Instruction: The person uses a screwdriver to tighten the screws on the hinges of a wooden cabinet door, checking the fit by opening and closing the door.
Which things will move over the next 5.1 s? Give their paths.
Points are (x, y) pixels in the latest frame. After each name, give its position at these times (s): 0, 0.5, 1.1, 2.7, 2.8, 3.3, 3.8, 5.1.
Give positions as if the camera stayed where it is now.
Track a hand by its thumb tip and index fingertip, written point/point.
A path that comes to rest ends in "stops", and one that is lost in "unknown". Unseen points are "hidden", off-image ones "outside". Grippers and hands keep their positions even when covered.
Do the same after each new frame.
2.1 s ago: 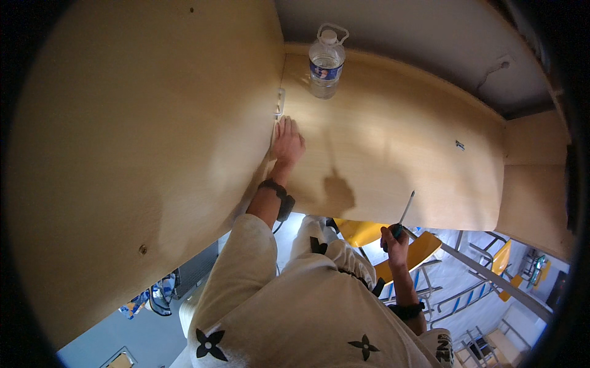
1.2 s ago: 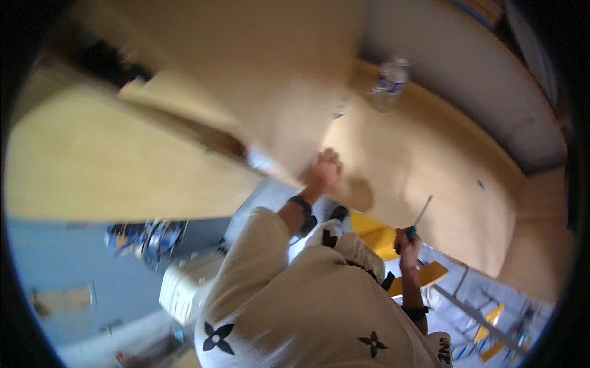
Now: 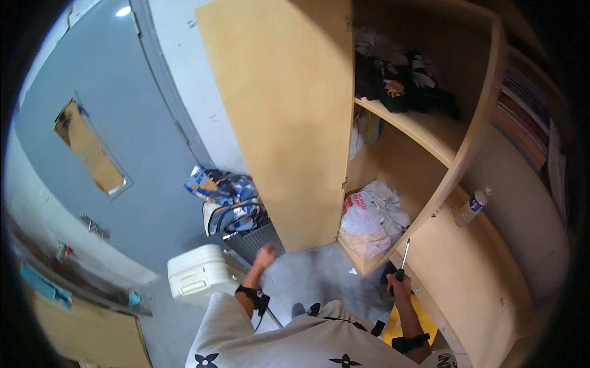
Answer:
green-handled screwdriver: (403, 268) (386, 269) (363, 251) (349, 210) (349, 210) (348, 209) (348, 208) (344, 213)
light wooden cabinet door: (286, 124) (286, 101) (275, 130) (312, 105) stops
left hand: (268, 251)/(267, 245) (254, 154)/(249, 149) (260, 182)/(258, 181) (341, 195)/(344, 196) stops
right hand: (385, 274)/(388, 278) (372, 274)/(374, 281) (357, 259)/(360, 265) (353, 212)/(348, 215) (353, 212)/(348, 215) (353, 211)/(347, 214) (361, 219)/(351, 223) (349, 222)/(346, 228)

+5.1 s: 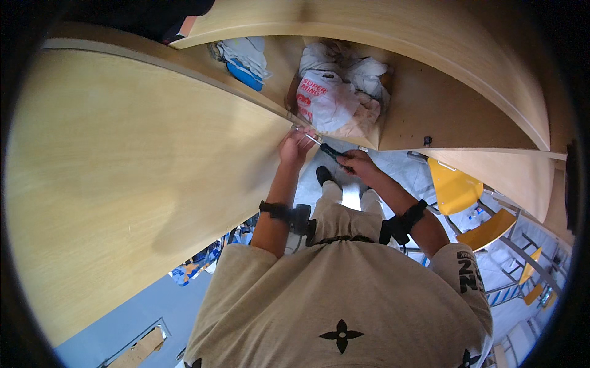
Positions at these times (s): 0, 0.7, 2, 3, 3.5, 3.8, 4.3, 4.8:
left hand: (299, 128)/(302, 127) (315, 134)/(316, 135) (315, 133)/(315, 132) (309, 133)/(309, 133) (310, 135)/(310, 133) (310, 134)/(310, 133) (309, 129)/(312, 128) (296, 124)/(300, 126)
right hand: (339, 156)/(340, 160) (338, 156)/(343, 151) (345, 148)/(344, 147) (348, 150)/(339, 157) (348, 150)/(337, 160) (348, 152)/(343, 151) (348, 153)/(344, 157) (346, 158)/(347, 155)

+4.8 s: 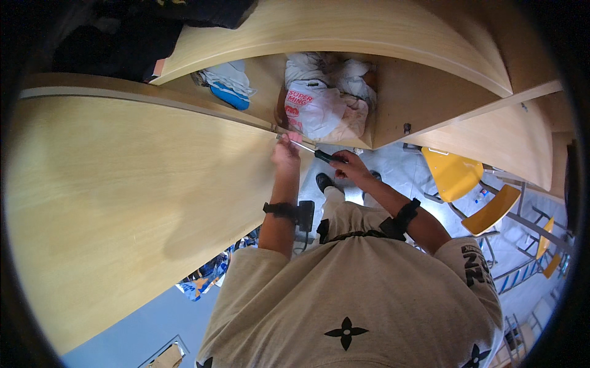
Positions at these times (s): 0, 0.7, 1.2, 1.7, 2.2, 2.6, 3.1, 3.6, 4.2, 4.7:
green-handled screwdriver: (317, 153) (368, 177) (427, 182) (408, 150) (427, 121) (419, 87) (396, 60) (409, 66) (364, 104) (313, 150)
left hand: (283, 134)/(287, 135) (329, 158)/(330, 159) (388, 185)/(388, 179) (417, 163)/(414, 155) (433, 137)/(428, 130) (419, 142)/(412, 136) (400, 180)/(395, 179) (391, 172)/(390, 169) (339, 149)/(341, 147) (291, 139)/(294, 131)
right hand: (334, 159)/(335, 156) (377, 180)/(379, 188) (422, 196)/(428, 202) (414, 158)/(416, 153) (430, 137)/(434, 141) (417, 100)/(420, 103) (389, 69)/(391, 71) (404, 74)/(406, 76) (430, 177)/(431, 178) (318, 152)/(319, 157)

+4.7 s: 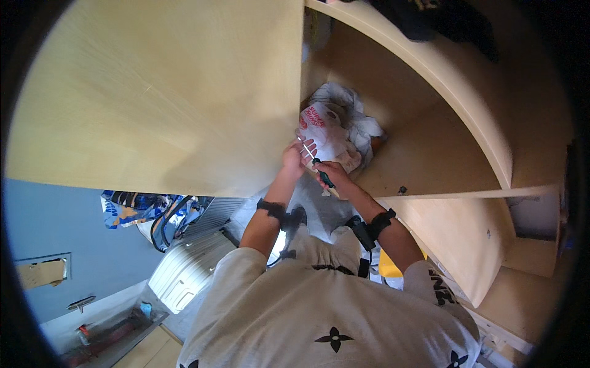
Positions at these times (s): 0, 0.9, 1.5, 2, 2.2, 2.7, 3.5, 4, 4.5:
green-handled screwdriver: (315, 161) (310, 158) (306, 156) (307, 160) (305, 158) (300, 153) (295, 146) (307, 157) (313, 165)
left hand: (301, 141)/(307, 137) (299, 139)/(306, 137) (292, 137)/(298, 134) (285, 134)/(293, 133) (287, 132)/(292, 132) (284, 129)/(285, 129) (287, 127)/(287, 132) (291, 125)/(289, 130) (305, 133)/(306, 130)
right hand: (318, 165)/(316, 170) (319, 169)/(318, 177) (310, 163)/(310, 171) (305, 159)/(308, 169) (302, 158)/(303, 165) (298, 154)/(297, 161) (301, 155)/(299, 162) (314, 158)/(310, 165) (308, 185)/(310, 172)

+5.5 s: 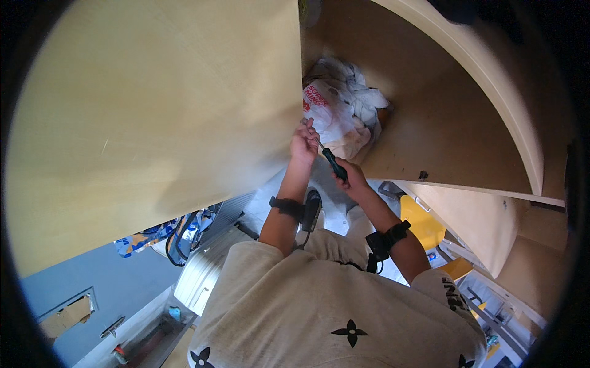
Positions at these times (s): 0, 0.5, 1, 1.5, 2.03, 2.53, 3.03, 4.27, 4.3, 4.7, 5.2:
left hand: (307, 128)/(306, 120) (304, 126)/(305, 119) (297, 121)/(300, 117) (299, 123)/(302, 118) (301, 122)/(304, 118) (298, 123)/(302, 118) (299, 121)/(304, 117) (298, 121)/(305, 117) (298, 121)/(305, 117) (303, 123)/(305, 119) (308, 129)/(308, 126)
right hand: (340, 158)/(334, 166) (341, 162)/(329, 173) (341, 154)/(333, 163) (342, 154)/(330, 163) (345, 149)/(333, 160) (338, 159)/(332, 162) (342, 158)/(336, 163) (337, 157)/(338, 155) (337, 156)/(338, 154) (340, 160)/(338, 158) (343, 158)/(339, 160)

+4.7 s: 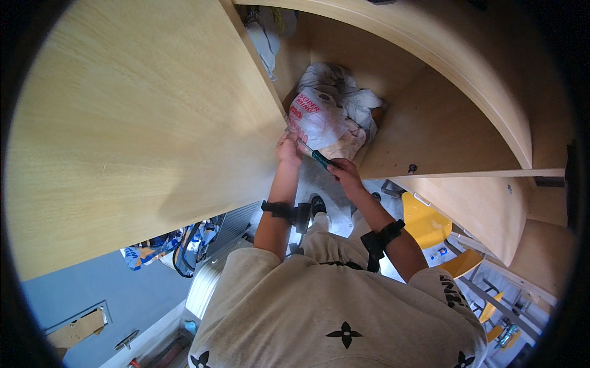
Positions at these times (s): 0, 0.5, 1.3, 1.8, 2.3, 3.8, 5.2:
left hand: (293, 132)/(295, 127) (298, 137)/(298, 133) (304, 140)/(304, 139) (304, 143)/(304, 140) (301, 142)/(303, 137) (276, 128)/(280, 128) (285, 128)/(288, 128)
right hand: (331, 163)/(330, 161) (334, 161)/(331, 163) (328, 161)/(330, 156) (332, 159)/(328, 164) (331, 159)/(328, 163) (319, 156)/(323, 154) (322, 169)/(320, 166)

